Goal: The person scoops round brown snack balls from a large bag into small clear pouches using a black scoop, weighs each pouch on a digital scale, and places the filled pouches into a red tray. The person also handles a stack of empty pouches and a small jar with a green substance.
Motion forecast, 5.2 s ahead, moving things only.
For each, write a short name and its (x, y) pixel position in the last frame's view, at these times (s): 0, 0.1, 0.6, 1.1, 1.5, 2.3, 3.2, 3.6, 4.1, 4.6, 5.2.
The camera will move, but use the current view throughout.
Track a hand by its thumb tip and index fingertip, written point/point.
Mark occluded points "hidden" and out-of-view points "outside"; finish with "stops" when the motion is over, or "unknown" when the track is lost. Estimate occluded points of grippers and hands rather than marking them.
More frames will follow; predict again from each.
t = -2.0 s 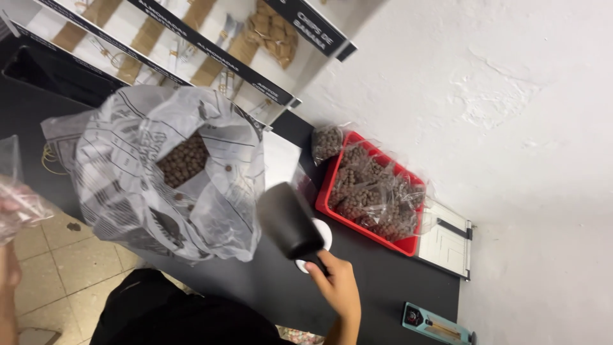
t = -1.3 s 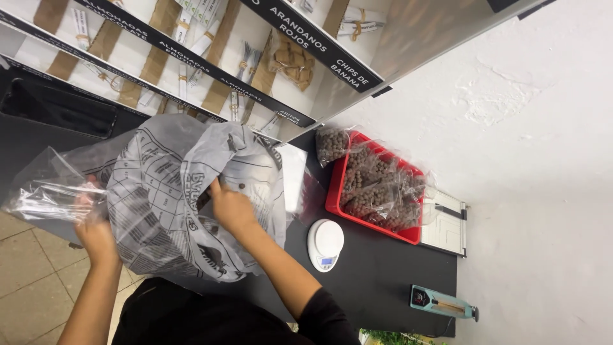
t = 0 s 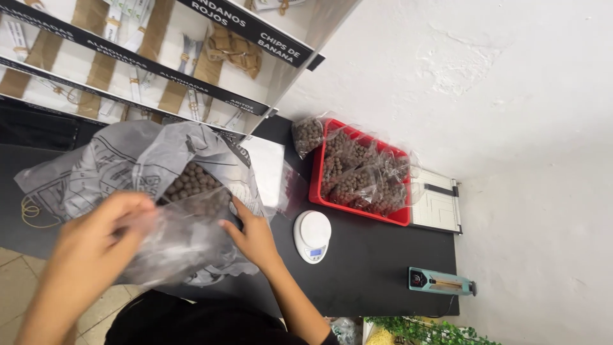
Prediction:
black scoop: (196, 192) (208, 198) (222, 238) (225, 240) (224, 220) (222, 211) (270, 209) (206, 180) (198, 183) stops
small clear pouch: (177, 241) (206, 215) (197, 186) (186, 216) (189, 211) (175, 196) (186, 206) (174, 211) (202, 217) (331, 252) (330, 235)
left hand: (145, 226)/(151, 218) (174, 205)/(174, 202) (178, 189)/(174, 193) (165, 197)/(168, 189) (163, 216)/(188, 199) (184, 227)/(204, 198) (164, 229)/(180, 182) (133, 232)/(157, 182) (192, 228)/(221, 185) (314, 261)/(352, 233) (331, 221)/(341, 202)
right hand: (222, 224)/(232, 197) (233, 233)/(240, 205) (245, 263)/(255, 236) (250, 267)/(259, 240) (251, 250)/(261, 228) (253, 231)/(260, 218) (302, 247)/(303, 222) (246, 229)/(226, 198) (228, 229)/(220, 217) (353, 252)/(352, 254) (345, 245)/(344, 247)

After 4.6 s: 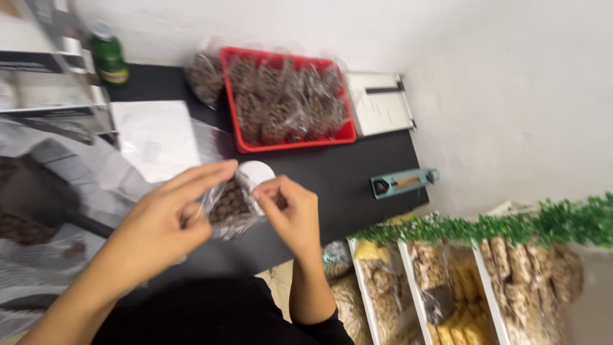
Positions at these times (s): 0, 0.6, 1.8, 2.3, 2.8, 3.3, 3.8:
black scoop: (40, 196) (40, 196) (40, 196) (29, 202) (30, 209) (30, 217) (30, 226)
small clear pouch: (230, 204) (260, 178) stops
large printed plastic bag of snack balls: (53, 216) (53, 216) (53, 216) (53, 216) (76, 215) (93, 217) (87, 226)
left hand: (199, 227)/(237, 176) (254, 163)/(258, 139) outside/(107, 327) outside outside outside outside
right hand: (257, 194)/(257, 197) (281, 181)/(282, 184) (203, 272)/(196, 272) (55, 225)/(68, 182) (69, 207)/(77, 212) (42, 221)/(53, 229) (65, 222)/(70, 219)

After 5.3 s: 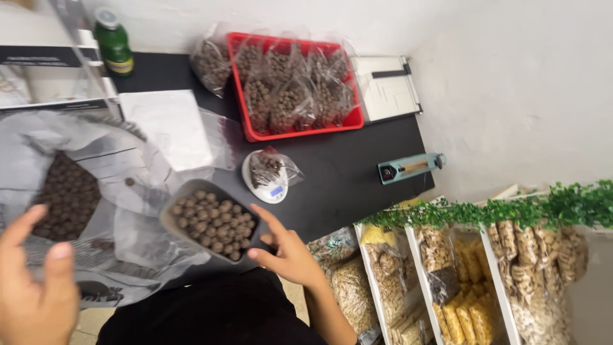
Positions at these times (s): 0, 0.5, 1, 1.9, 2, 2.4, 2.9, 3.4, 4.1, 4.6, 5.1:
black scoop: (213, 222) (309, 203) (298, 190) (334, 181) (335, 163) (302, 131) (315, 126) (324, 132) (369, 167) (193, 207) (95, 185)
small clear pouch: (271, 169) (271, 169) (270, 163) (282, 171) (283, 173) (275, 172) (279, 169) (277, 170) (283, 172) stops
large printed plastic bag of snack balls: (86, 201) (86, 201) (86, 201) (86, 201) (86, 201) (86, 201) (86, 201) (86, 201) (86, 201) (86, 201) (92, 215)
left hand: (84, 240)/(58, 208) (280, 189)/(276, 173) (263, 165)/(278, 154) (277, 172)/(302, 155) (276, 171)/(299, 157) (271, 168)/(287, 161) (273, 158)/(283, 150) (266, 181)/(260, 147) (167, 294)/(180, 258) (29, 344)/(32, 323) outside
right hand: (251, 251)/(253, 205) (324, 234)/(331, 205) (318, 217)/(319, 187) (362, 211)/(359, 185) (358, 199)/(357, 189) (296, 170)/(309, 167) (306, 167)/(313, 163) (305, 173)/(318, 173) (365, 201)/(350, 203) (239, 225)/(254, 208) (134, 198)/(111, 169)

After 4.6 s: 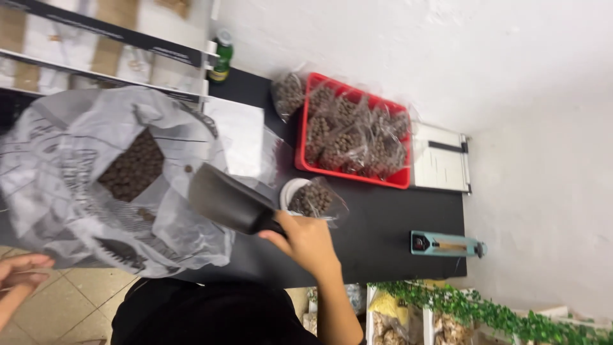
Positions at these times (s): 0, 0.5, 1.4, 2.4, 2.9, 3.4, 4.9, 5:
black scoop: (230, 201) (158, 156) (147, 194) (194, 205) (221, 229) (281, 245) (342, 221) (344, 225)
large printed plastic bag of snack balls: (115, 180) (137, 182) (139, 188) (152, 188) stops
left hand: (42, 277)/(53, 259) (33, 241)/(24, 225) (26, 231)/(21, 215) unknown
right hand: (262, 233)/(281, 222) (181, 178)/(175, 147) (146, 185)/(146, 191) (223, 246)/(233, 210) (256, 271)/(264, 233) (306, 285)/(315, 250) (355, 260)/(367, 242) (356, 263)/(367, 244)

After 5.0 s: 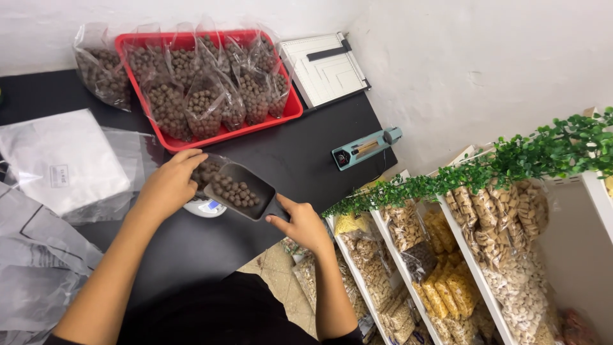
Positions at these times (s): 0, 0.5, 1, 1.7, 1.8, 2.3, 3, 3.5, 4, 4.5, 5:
black scoop: (240, 191) (250, 191) (252, 188) (247, 192) (231, 199) outside (138, 218) (260, 198) (164, 232) (180, 241) (174, 239)
left hand: (189, 184)/(205, 158) (195, 181)/(207, 163) (197, 180)/(205, 166) (173, 208)/(179, 186) (146, 232)/(154, 213) outside (72, 318)/(64, 298) (187, 283)/(199, 251) (174, 281)/(180, 285) (180, 281)/(188, 287) (173, 280)/(178, 287)
right hand: (269, 220)/(275, 195) (278, 221)/(285, 196) (279, 219)/(284, 193) (275, 224)/(280, 197) (266, 229)/(270, 198) (95, 287)/(67, 239) (209, 274)/(204, 251) (274, 312)/(273, 272) (229, 217)/(223, 211) (212, 179)/(207, 175) (200, 186)/(195, 172)

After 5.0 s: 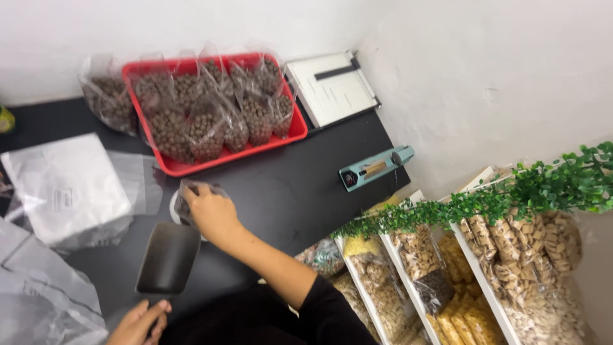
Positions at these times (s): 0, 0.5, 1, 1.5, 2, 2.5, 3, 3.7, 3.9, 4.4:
black scoop: (169, 259) (171, 260) (166, 266) (157, 279) (153, 273) (159, 265) (160, 264) (160, 261) (160, 263) (154, 261)
left hand: (164, 302)/(169, 309) (166, 302)/(171, 309) (165, 318)/(170, 324) (153, 335)/outside (151, 327)/(160, 333) (158, 312)/(166, 317) stops
right hand: (192, 206)/(188, 192) (197, 209)/(191, 200) (171, 287)/(169, 273) outside/(158, 341) (185, 267)/(179, 268) (191, 206)/(191, 200) (199, 206)/(193, 202) (195, 206)/(190, 200) (193, 208)/(191, 202) (156, 272)/(150, 261)

